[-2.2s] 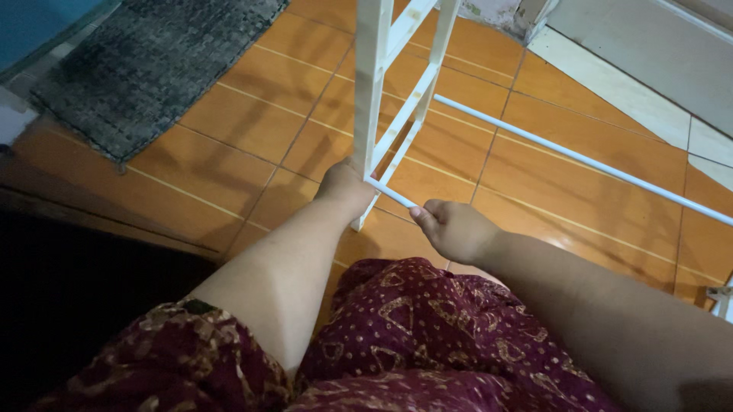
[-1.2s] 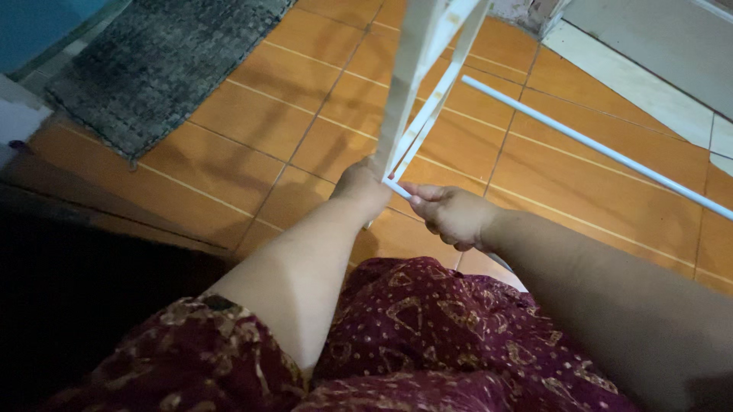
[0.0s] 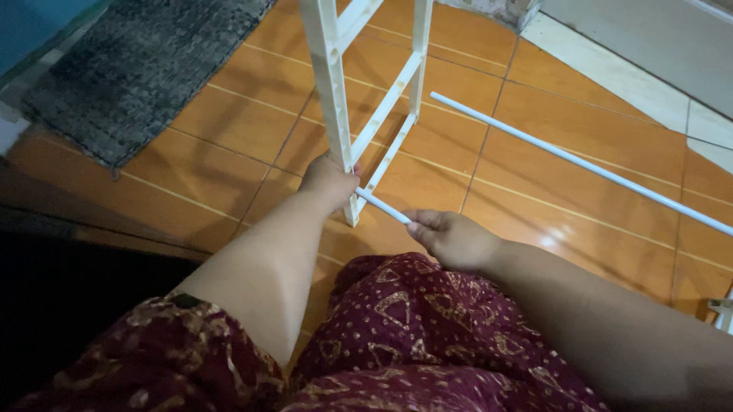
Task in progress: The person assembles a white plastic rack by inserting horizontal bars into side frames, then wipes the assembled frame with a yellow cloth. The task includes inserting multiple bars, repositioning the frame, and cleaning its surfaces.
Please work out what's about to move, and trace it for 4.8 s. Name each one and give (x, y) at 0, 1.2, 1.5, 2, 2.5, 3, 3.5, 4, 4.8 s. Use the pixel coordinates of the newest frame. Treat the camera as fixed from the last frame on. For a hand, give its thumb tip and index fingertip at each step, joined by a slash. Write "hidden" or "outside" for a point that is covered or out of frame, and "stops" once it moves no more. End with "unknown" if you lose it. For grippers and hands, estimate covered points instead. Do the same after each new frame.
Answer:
white arched plastic side frame: (372, 74) (221, 11) (157, 12) (289, 10) (433, 131) (365, 157) (372, 165) stops
white arched plastic side frame: (723, 309) (723, 309) (723, 309) (723, 309) (723, 309) (723, 309) (723, 309) (723, 309) outside
long white rod: (401, 217) (451, 214) (451, 207) (457, 205) (468, 204) (486, 201) (506, 194) (559, 230) (560, 187)
long white rod: (596, 168) (596, 168) (596, 168) (596, 168) (596, 168) (596, 168) (596, 168) (596, 168) outside
left hand: (353, 179)/(355, 171) (285, 132)/(259, 124) (285, 139)/(257, 136) (348, 127)/(316, 79) (393, 169)/(393, 156) (402, 125)/(397, 96) (472, 172)/(492, 175) (450, 124)/(451, 122) (482, 99)/(385, 17)
right hand: (409, 229)/(402, 219) (471, 242)/(457, 207) (470, 233)/(455, 196) (478, 232)/(461, 197) (485, 230)/(469, 194) (495, 222)/(479, 182) (513, 212)/(504, 177) outside/(727, 393) outside

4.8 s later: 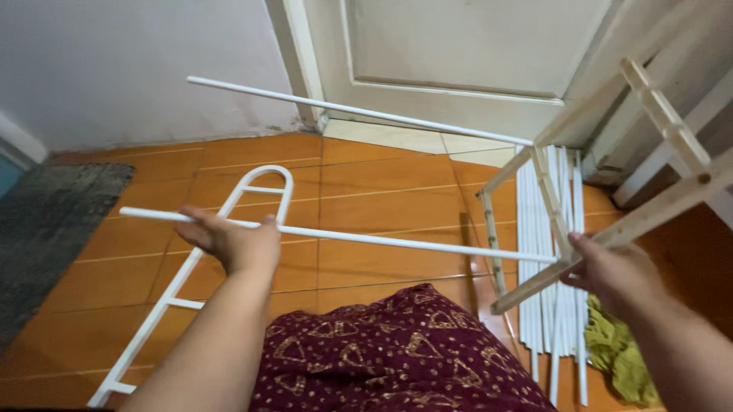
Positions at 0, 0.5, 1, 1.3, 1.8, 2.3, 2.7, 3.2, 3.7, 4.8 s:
white arched plastic side frame: (624, 166) (516, 142) (498, 130) (463, 142) (445, 132) (445, 121) (475, 101) (464, 110) (473, 97) (452, 94)
long white rod: (344, 237) (298, 302) (274, 288) (288, 285) (260, 299) (254, 232) (222, 147) (224, 206) (213, 203) (212, 195)
long white rod: (364, 112) (277, 181) (280, 186) (316, 245) (297, 265) (290, 240) (247, 182) (258, 203) (209, 200) (229, 211)
left hand: (263, 209)/(163, 197) (395, 282)/(377, 282) (396, 266)/(378, 269) (426, 250)/(409, 253) (443, 251)/(414, 270) (435, 205)/(417, 205) (439, 138)/(412, 141) (445, 162)/(421, 173) (447, 149)/(424, 175) (455, 156)/(414, 153)
right hand: (580, 238)/(573, 254) (517, 212)/(518, 225) (503, 209)/(504, 222) (479, 202)/(481, 219) (473, 204)/(478, 219) (488, 175)/(479, 191) (536, 105)/(497, 128) (502, 131)/(491, 153) (510, 117)/(492, 143) (489, 124)/(472, 153)

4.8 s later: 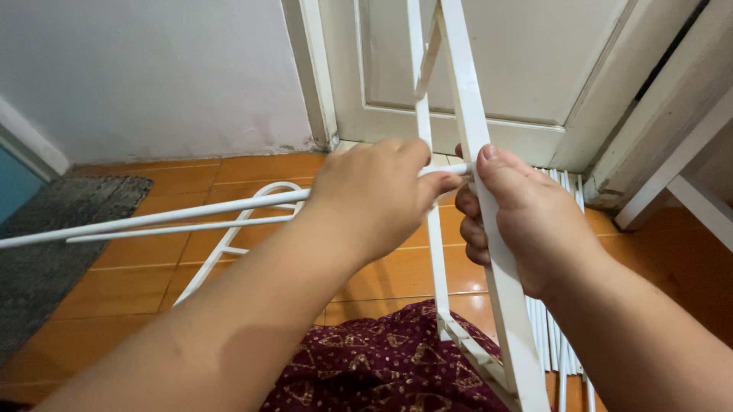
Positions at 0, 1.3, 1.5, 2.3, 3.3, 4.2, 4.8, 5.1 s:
white arched plastic side frame: (449, 126) (432, 124) (433, 125) (452, 126) (447, 121) (458, 123) (466, 113) (469, 114)
long white rod: (235, 206) (213, 204) (211, 209) (225, 208) (288, 195) (265, 162) (240, 146) (274, 144)
long white rod: (246, 222) (243, 234) (213, 239) (259, 220) (246, 224) (261, 213) (264, 204) (288, 199)
left hand: (453, 179)/(417, 175) (406, 177)/(417, 152) (415, 172)/(416, 173) (457, 168)/(447, 172) (457, 118)/(463, 94) (484, 166)/(495, 60) (511, 246)/(422, 153) (514, 280)/(432, 176)
right hand: (483, 152)/(468, 177) (454, 183)/(468, 114) (461, 182)/(476, 113) (471, 188)/(490, 120) (455, 166)/(466, 115) (496, 151)/(492, 157) (508, 140)/(497, 154) (512, 137)/(496, 150)

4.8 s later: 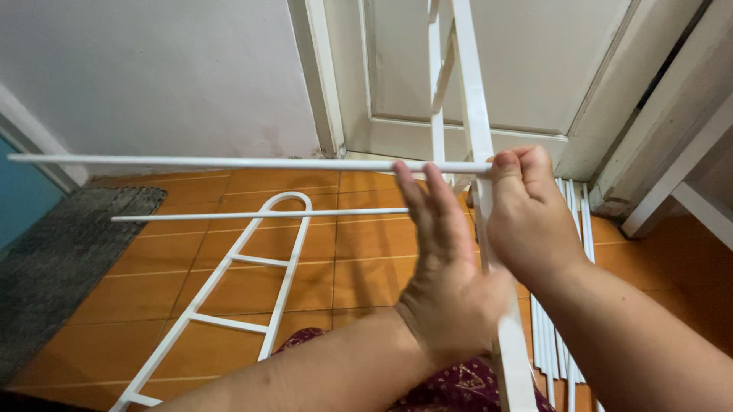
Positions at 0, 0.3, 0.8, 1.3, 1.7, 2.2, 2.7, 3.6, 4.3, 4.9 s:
white arched plastic side frame: (460, 132) (465, 133) (423, 154) (439, 148) (454, 150) (438, 137) (366, 118) (262, 139) (289, 141) (303, 146)
long white rod: (258, 162) (288, 161) (415, 131) (558, 286) (561, 275) hidden hidden hidden hidden hidden
long white rod: (281, 214) (299, 211) (311, 236) (329, 226) (406, 214) (395, 187) (420, 159) (460, 149) (520, 260) (495, 293)
left hand: (505, 251)/(422, 167) (511, 284)/(433, 189) (430, 227)/(424, 163) (435, 231)/(425, 158) (392, 242)/(393, 172) (343, 248)/(339, 194) (237, 206)/(242, 188) (328, 221)/(314, 196) (305, 236)/(296, 236) (306, 235)/(302, 238)
right hand: (501, 155)/(492, 168) (505, 153)/(491, 165) (499, 293)/(494, 292) (554, 376)/(549, 378) (593, 389)/(599, 394) (513, 273)/(521, 275) (450, 235)/(451, 167) (376, 243)/(374, 196) (416, 271)/(418, 248) (403, 286)/(420, 287)

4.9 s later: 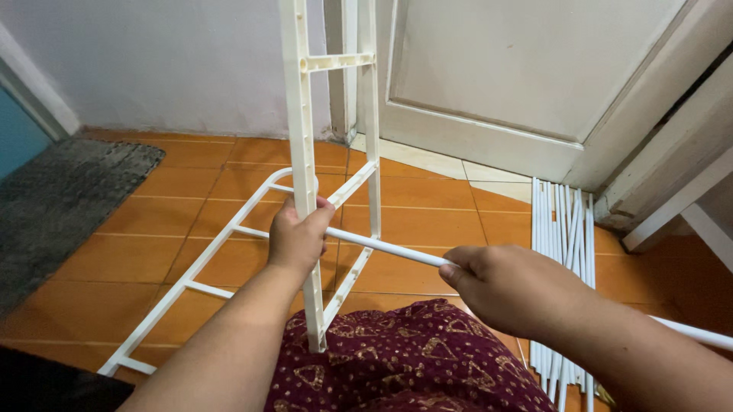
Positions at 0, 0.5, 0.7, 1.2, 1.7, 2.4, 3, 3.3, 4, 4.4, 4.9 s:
white arched plastic side frame: (338, 109) (336, 108) (341, 111) (311, 107) (323, 104) (324, 111) (313, 116) (325, 117) (262, 112) (269, 115) (263, 104)
long white rod: (538, 286) (512, 299) (486, 321) (526, 269) (464, 299) (444, 304) (514, 267) (510, 285) (486, 249) (346, 252) (481, 258)
left hand: (330, 206)/(324, 209) (322, 205)/(319, 210) (320, 206)/(320, 211) (308, 200)/(305, 204) (309, 204)/(307, 209) (312, 203)/(312, 209) (312, 202)/(310, 200) (314, 205)/(311, 209) (278, 209)/(275, 213) stops
right hand: (441, 270)/(452, 273) (418, 286)/(389, 248) (373, 272)/(355, 243) (430, 261)/(381, 228) (381, 266)/(371, 250) (332, 250)/(320, 233) (423, 257)/(397, 231) (404, 263)/(423, 275) (362, 258)/(356, 230) (346, 261)/(346, 254) (351, 259)/(317, 229)

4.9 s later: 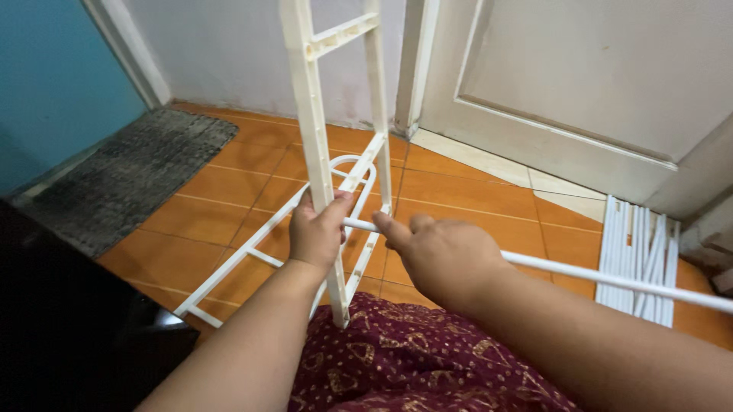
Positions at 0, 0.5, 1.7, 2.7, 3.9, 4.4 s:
white arched plastic side frame: (346, 92) (372, 95) (354, 100) (355, 103) (344, 96) (377, 102)
long white rod: (550, 265) (384, 237) (567, 259) (554, 263) (537, 261) (374, 233)
right hand: (412, 248)/(381, 215) (394, 244)/(390, 252) (419, 243)/(410, 214) (420, 249)/(402, 217) (386, 246)/(385, 226) (389, 240)/(387, 248)

